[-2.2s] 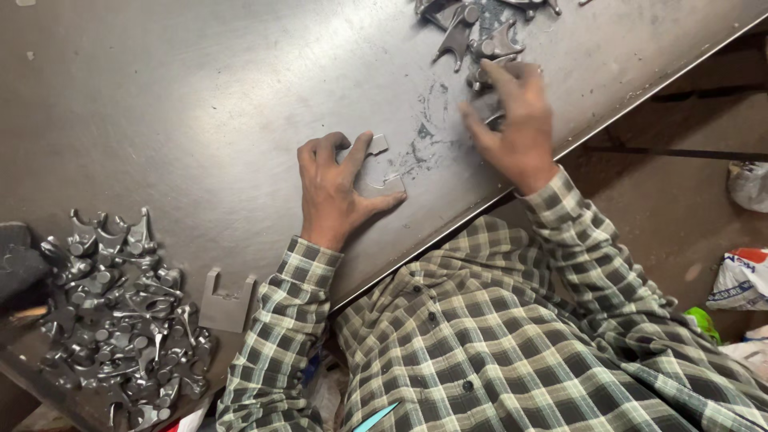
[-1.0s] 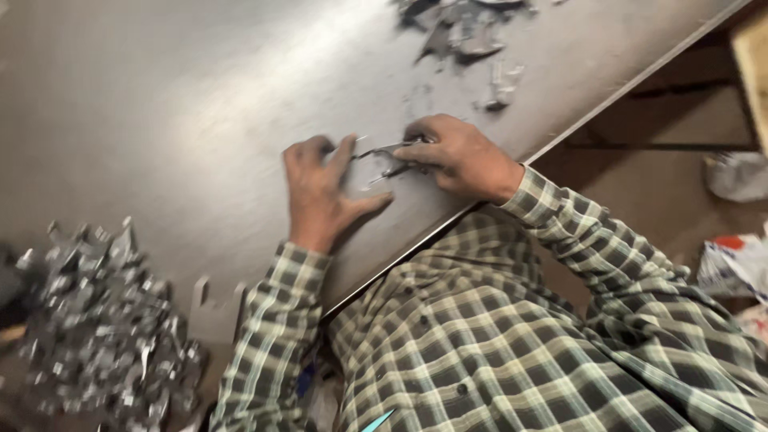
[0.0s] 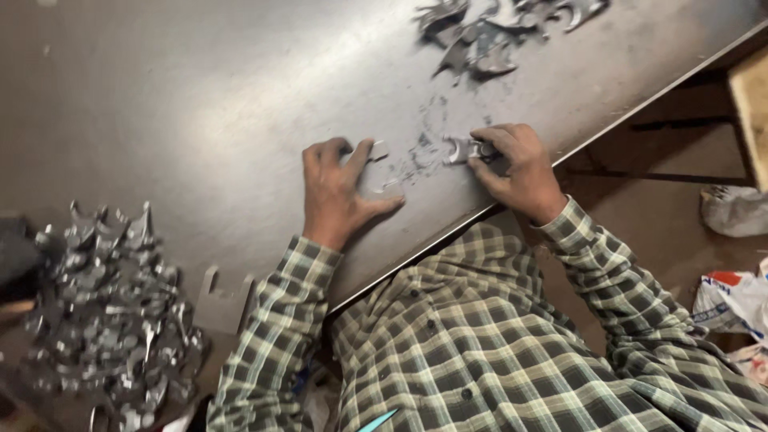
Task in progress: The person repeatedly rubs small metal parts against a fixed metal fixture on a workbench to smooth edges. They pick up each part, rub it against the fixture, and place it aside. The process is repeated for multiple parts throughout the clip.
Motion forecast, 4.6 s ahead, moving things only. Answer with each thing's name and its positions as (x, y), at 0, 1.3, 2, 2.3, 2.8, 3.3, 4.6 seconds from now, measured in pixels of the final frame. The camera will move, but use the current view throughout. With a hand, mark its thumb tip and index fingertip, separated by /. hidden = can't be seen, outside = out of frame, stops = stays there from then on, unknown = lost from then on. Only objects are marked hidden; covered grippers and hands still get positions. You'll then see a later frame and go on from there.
metal shift fork: (494, 60) (497, 82) (417, 151) (396, 164) hidden hidden hidden
metal shift fork: hidden hidden hidden hidden (492, 48) (425, 160) hidden
metal shift fork: (456, 54) (456, 54) (456, 54) (456, 54) (456, 54) (456, 54) (492, 93)
right hand: (477, 161)/(479, 138) (475, 89)/(486, 64) (437, 162)/(430, 138) (419, 172)/(404, 145) (481, 59)/(480, 37) (434, 164)/(433, 140) (487, 101)/(498, 76)

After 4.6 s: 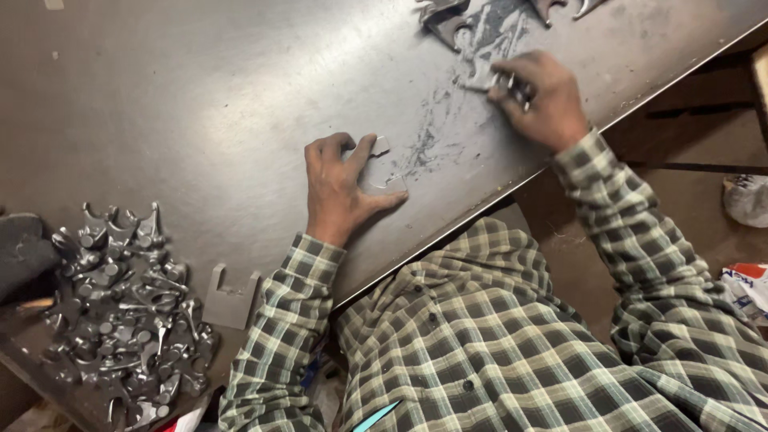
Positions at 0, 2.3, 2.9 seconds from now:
metal shift fork: hidden outside (386, 47)
right hand: (489, 92)/(499, 67) outside (441, 86)/(409, 66)

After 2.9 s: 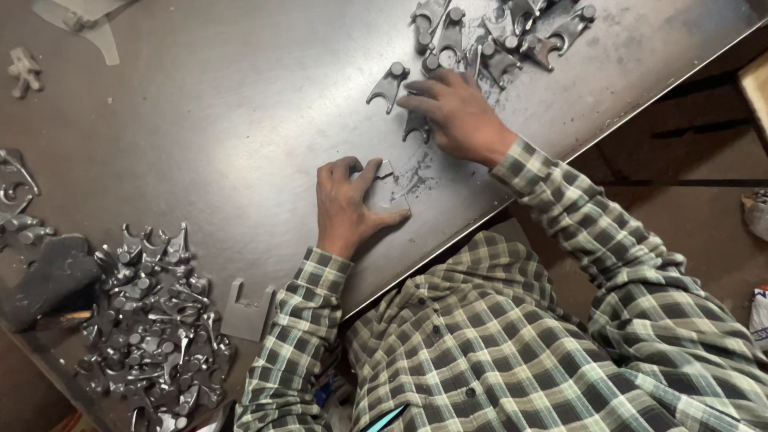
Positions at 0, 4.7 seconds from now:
left hand: (403, 214)/(376, 163) (384, 218)/(356, 172)
right hand: (438, 117)/(408, 102) (481, 173)/(453, 137)

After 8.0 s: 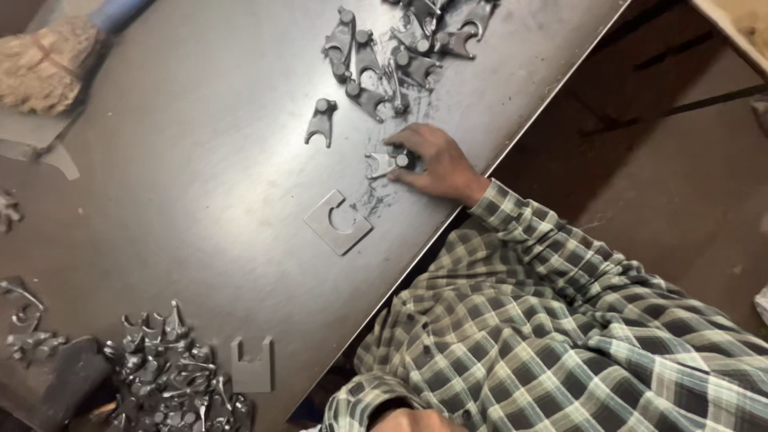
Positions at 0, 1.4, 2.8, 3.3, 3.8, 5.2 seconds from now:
metal shift fork: (320, 122) (320, 122) (320, 122) (320, 122) (320, 122) (384, 165)
metal shift fork: (414, 68) (414, 68) (410, 153) hidden hidden hidden
metal shift fork: (366, 98) (366, 98) (366, 98) (384, 101) (381, 189) hidden
right hand: (391, 177)/(394, 146) (411, 104)/(427, 82) (411, 169)/(393, 144) (406, 93)/(377, 82) (400, 187)/(385, 169) (395, 168)/(381, 151)

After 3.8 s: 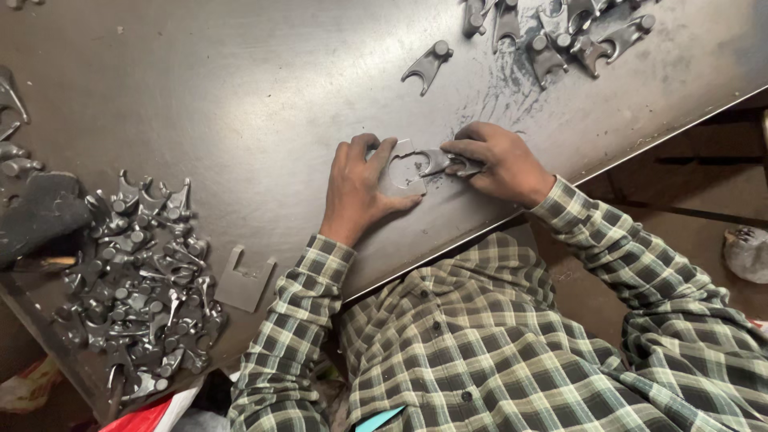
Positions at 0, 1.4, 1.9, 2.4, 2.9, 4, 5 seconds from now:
metal shift fork: (427, 66) (455, 142) (443, 172) hidden hidden hidden hidden
metal shift fork: (546, 60) (546, 60) (546, 60) (462, 170) hidden hidden hidden
metal shift fork: hidden hidden hidden (530, 66) (530, 66) (441, 160) hidden
metal shift fork: (506, 24) (506, 24) (506, 24) (506, 24) (506, 24) (506, 24) (480, 84)
right hand: (452, 170)/(447, 145) (456, 149)/(450, 127) (450, 177)/(432, 155) (485, 173)/(456, 154) (608, 21)/(603, 11) (456, 171)/(448, 146) (465, 91)/(474, 74)

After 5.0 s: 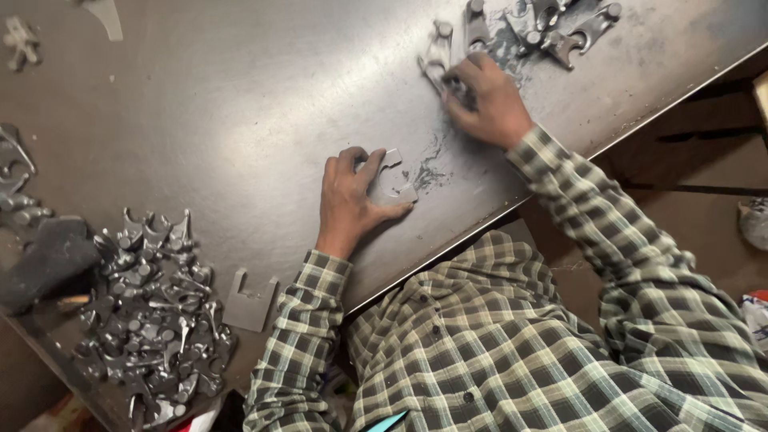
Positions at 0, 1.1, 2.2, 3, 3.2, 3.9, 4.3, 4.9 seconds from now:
metal shift fork: (456, 86) (414, 170) hidden hidden hidden hidden hidden hidden
metal shift fork: (436, 50) (436, 50) (431, 169) hidden hidden hidden hidden hidden
metal shift fork: (476, 26) (476, 26) (476, 26) (476, 26) (476, 26) (464, 143) (414, 175) hidden
right hand: (444, 94)/(451, 77) (430, 177)/(419, 153) (459, 168)/(431, 148) unknown

